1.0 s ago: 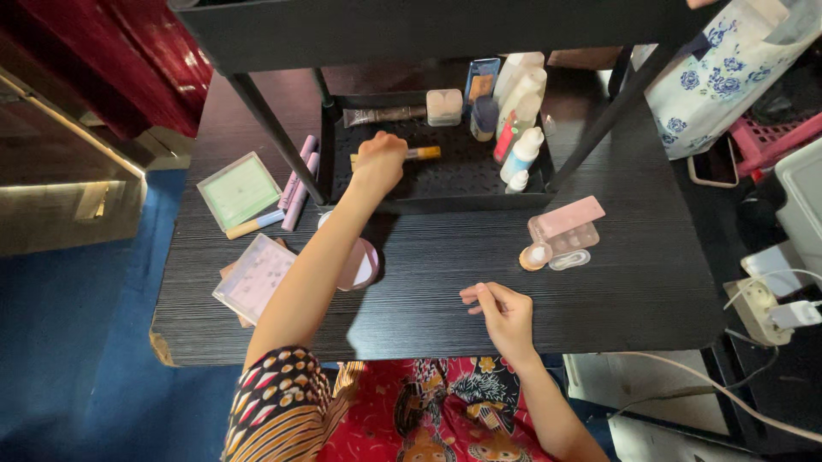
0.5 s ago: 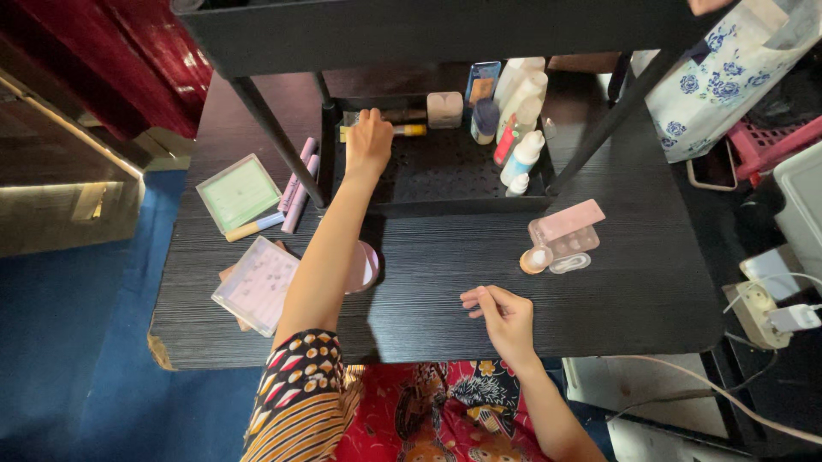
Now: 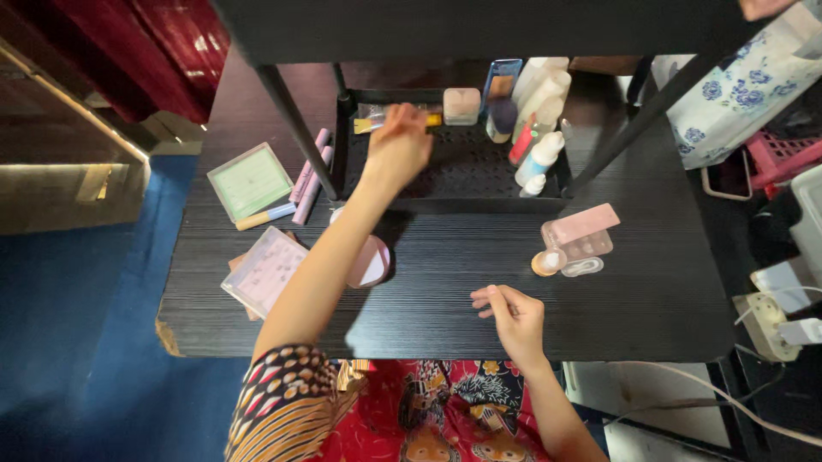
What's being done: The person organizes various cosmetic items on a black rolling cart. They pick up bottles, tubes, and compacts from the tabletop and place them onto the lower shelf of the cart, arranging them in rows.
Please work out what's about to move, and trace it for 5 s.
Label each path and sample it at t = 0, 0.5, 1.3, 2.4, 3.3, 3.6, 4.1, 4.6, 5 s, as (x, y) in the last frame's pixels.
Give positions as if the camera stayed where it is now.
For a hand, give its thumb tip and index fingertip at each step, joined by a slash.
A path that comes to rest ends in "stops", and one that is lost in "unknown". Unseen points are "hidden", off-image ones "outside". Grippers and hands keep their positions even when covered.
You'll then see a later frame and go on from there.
slim pink makeup tube: (308, 166) (308, 166) (307, 167) (282, 184) (437, 138) (408, 158) (406, 165) (403, 165) (400, 101)
slim pink makeup tube: (312, 186) (312, 186) (317, 176) (294, 195) (427, 152) (404, 171) (406, 181) stops
left hand: (424, 138)/(420, 128) (478, 279)/(464, 281) (475, 285)/(471, 277) (471, 277)/(458, 281) stops
right hand: (490, 288)/(475, 292) (517, 281)/(503, 306) (288, 215)/(285, 202) (279, 228)/(273, 208) (455, 128)/(451, 130) (423, 152)/(422, 152) (419, 178)/(429, 171) (410, 173)/(408, 160) (409, 111)/(409, 103)

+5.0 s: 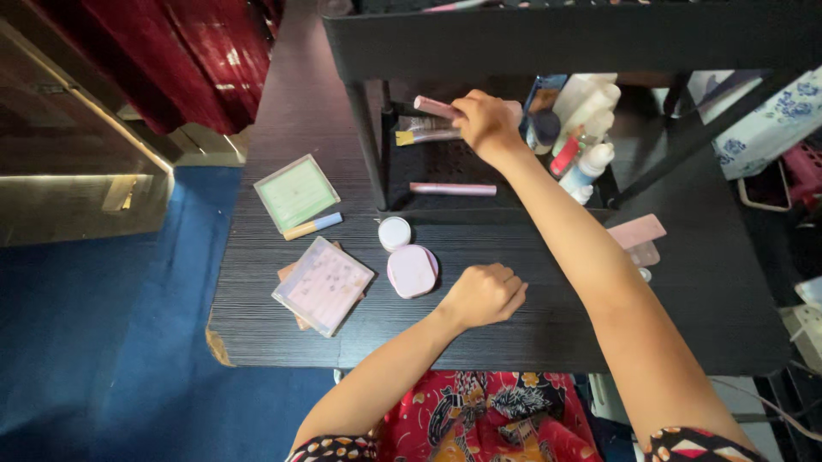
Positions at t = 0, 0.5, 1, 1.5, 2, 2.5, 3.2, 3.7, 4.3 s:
slim pink makeup tube: (452, 113) (436, 127) stops
slim pink makeup tube: (453, 189) (453, 189) (453, 189) (445, 180) (432, 111) stops
right hand: (457, 122)/(456, 115) (448, 129)/(444, 128) (436, 140)/(436, 133) (457, 182)/(454, 176) (442, 114)/(441, 112) (447, 112)/(443, 112) (437, 171)/(435, 167) (353, 252)/(336, 236) (332, 228)/(331, 221)

